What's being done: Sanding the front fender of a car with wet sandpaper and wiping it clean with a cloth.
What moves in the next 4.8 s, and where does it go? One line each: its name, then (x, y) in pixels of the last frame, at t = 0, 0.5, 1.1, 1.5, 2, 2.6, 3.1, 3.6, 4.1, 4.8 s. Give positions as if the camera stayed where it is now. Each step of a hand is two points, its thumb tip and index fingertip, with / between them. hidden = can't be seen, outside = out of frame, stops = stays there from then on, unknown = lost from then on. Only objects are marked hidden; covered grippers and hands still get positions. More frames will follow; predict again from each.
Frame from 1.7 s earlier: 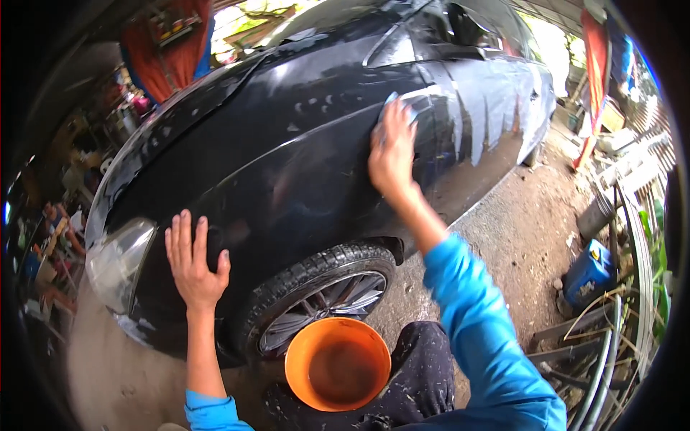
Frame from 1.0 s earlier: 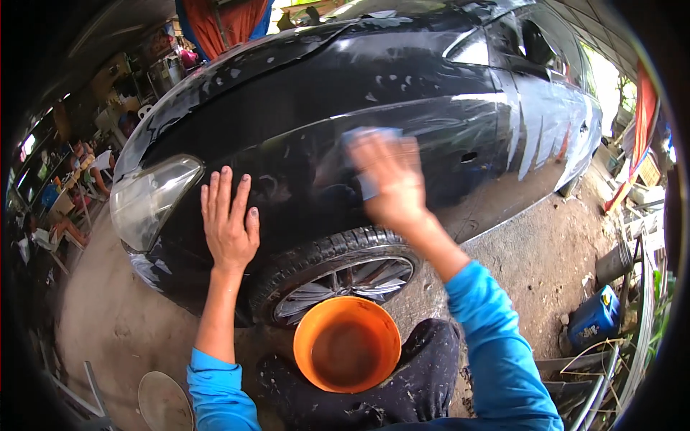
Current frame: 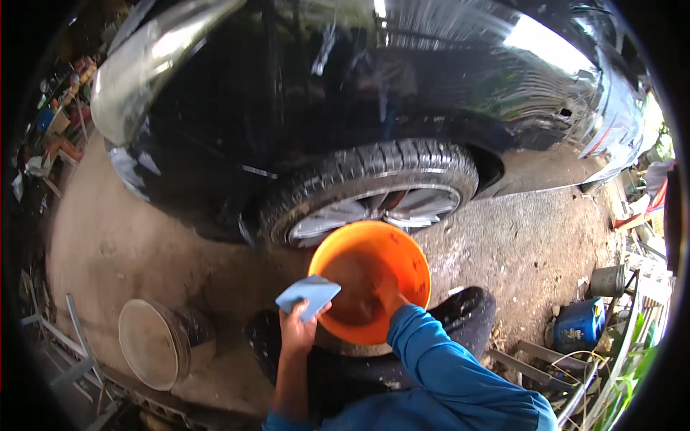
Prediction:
blue sandpaper: (308, 295) (287, 39) (396, 0) outside outside outside outside outside outside outside
left hand: (297, 302)/(297, 284) (296, 50)/outside (427, 35)/outside (447, 22)/outside outside outside (463, 11)/outside outside (379, 8)/outside (496, 20)/(514, 8)
right hand: (373, 261)/(367, 265) outside (493, 98)/(514, 71) (485, 101)/(504, 71) (478, 100)/(499, 67) (478, 102)/(497, 71) (484, 103)/(500, 73) (486, 105)/(502, 75) (481, 106)/(499, 74) (480, 107)/(497, 75)

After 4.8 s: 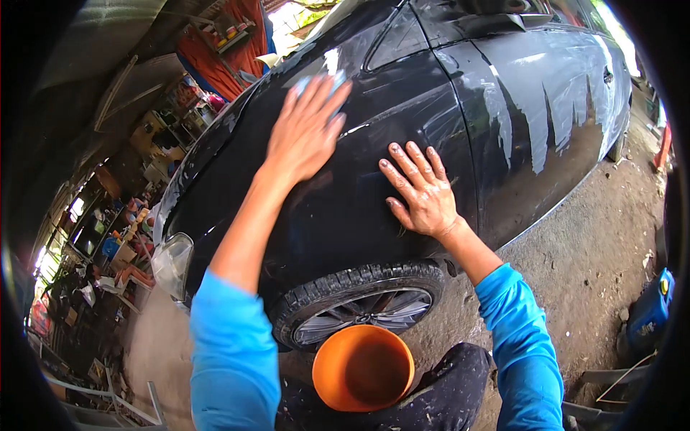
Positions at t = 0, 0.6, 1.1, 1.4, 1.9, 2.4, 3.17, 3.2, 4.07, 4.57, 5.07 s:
blue sandpaper: (320, 89) (328, 35) (332, 54) (350, 34) (317, 109) (390, 80) (405, 73) (407, 78) (355, 131) (364, 242) (391, 361)
left hand: (341, 109)/(348, 75) (336, 62)/(349, 31) (338, 68)/(354, 40) (346, 55)/(362, 26) (347, 122)/(343, 83) (411, 102)/(394, 68) (431, 92)/(412, 57) (424, 103)/(406, 66) (380, 162)/(368, 117) (377, 270)/(377, 238) (391, 362)/(395, 358)

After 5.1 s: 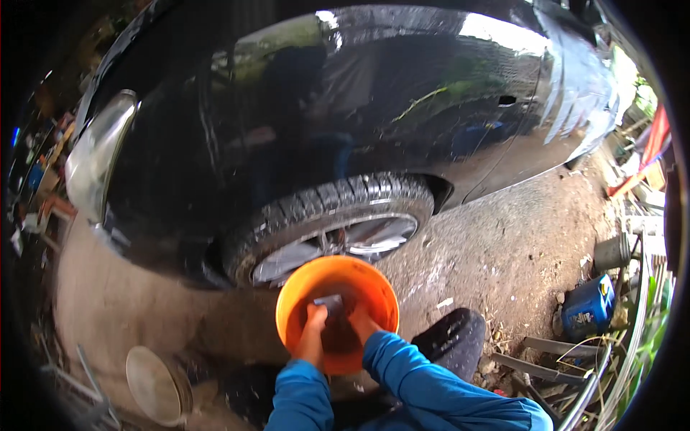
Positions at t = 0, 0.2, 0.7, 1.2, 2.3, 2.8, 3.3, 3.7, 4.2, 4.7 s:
blue sandpaper: (327, 303) (296, 310) (337, 218) outside outside outside outside outside outside outside
left hand: (328, 304)/(331, 300) (299, 307)/(296, 301) (315, 242)/(327, 194) outside outside outside outside outside outside outside
right hand: (361, 294)/(356, 299) (342, 290)/(336, 288) outside (459, 9)/(491, 12) unknown

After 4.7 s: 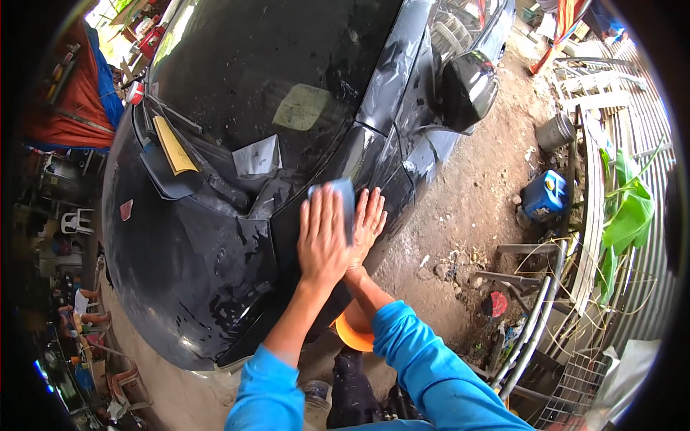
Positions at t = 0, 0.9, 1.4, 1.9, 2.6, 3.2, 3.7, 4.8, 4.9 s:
blue sandpaper: (334, 207) (319, 182) (337, 149) (312, 195) (348, 162) (358, 163) (353, 168) (327, 191) (313, 238)
left hand: (350, 222)/(334, 188) (330, 196)/(313, 162) (340, 175)/(342, 141) (318, 222)/(318, 188) (347, 183)/(355, 148) (357, 185)/(368, 153) (348, 195)/(361, 159) (335, 209)/(324, 175) (316, 253)/(309, 223)
right hand: (340, 215)/(365, 190) (313, 215)/(337, 185) (311, 219)/(333, 188) (323, 222)/(344, 191) (321, 221)/(341, 191) (321, 222)/(338, 195) (326, 223)/(345, 196) (343, 214)/(359, 188) (351, 212)/(367, 185)

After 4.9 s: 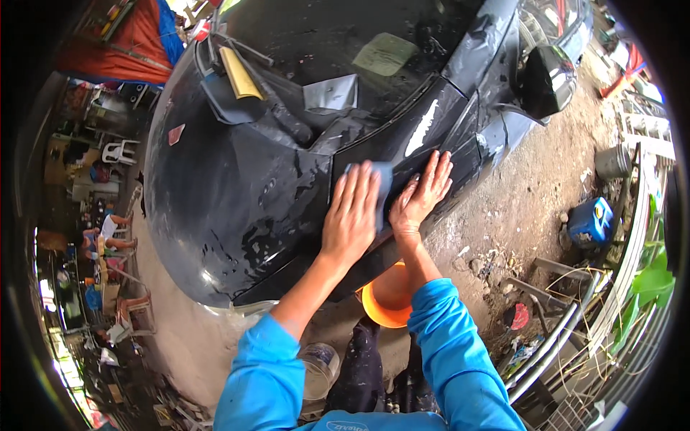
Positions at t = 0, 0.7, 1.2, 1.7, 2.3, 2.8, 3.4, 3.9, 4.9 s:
blue sandpaper: (372, 189) (415, 216) (375, 197) (423, 147) (383, 186) (361, 176) (430, 121) (366, 199) (371, 235)
left hand: (370, 205)/(372, 172) (318, 243)/(313, 226) (264, 221)/(252, 199) (266, 221)/(253, 198) (265, 225)/(251, 202) (269, 219)/(254, 198) (268, 219)/(254, 197) (272, 217)/(256, 196) (268, 221)/(251, 202)
right hand: (414, 174)/(436, 150) (411, 224)/(405, 200) (387, 210)/(359, 187) (420, 164)/(409, 130) (395, 193)/(365, 176) (367, 200)/(345, 166) (437, 139)/(412, 103) (375, 208)/(352, 180) (376, 243)/(357, 221)

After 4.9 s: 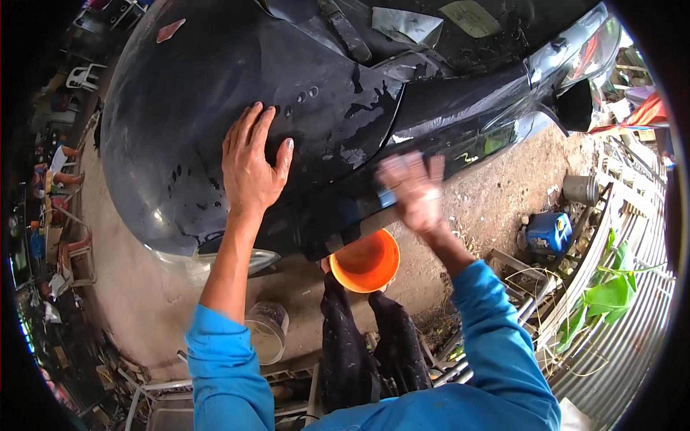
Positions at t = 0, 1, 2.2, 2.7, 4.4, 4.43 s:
blue sandpaper: (390, 185) hidden (308, 234) (388, 172) (480, 102) (490, 98)
left hand: (288, 139)/(271, 109) (315, 130)/(291, 101) (287, 137)/(275, 107) unknown
right hand: (393, 195)/(380, 166) (370, 201)/(355, 177) (319, 248)/(299, 225) (369, 190)/(408, 160) (458, 110)/(497, 100) (455, 108)/(493, 96)

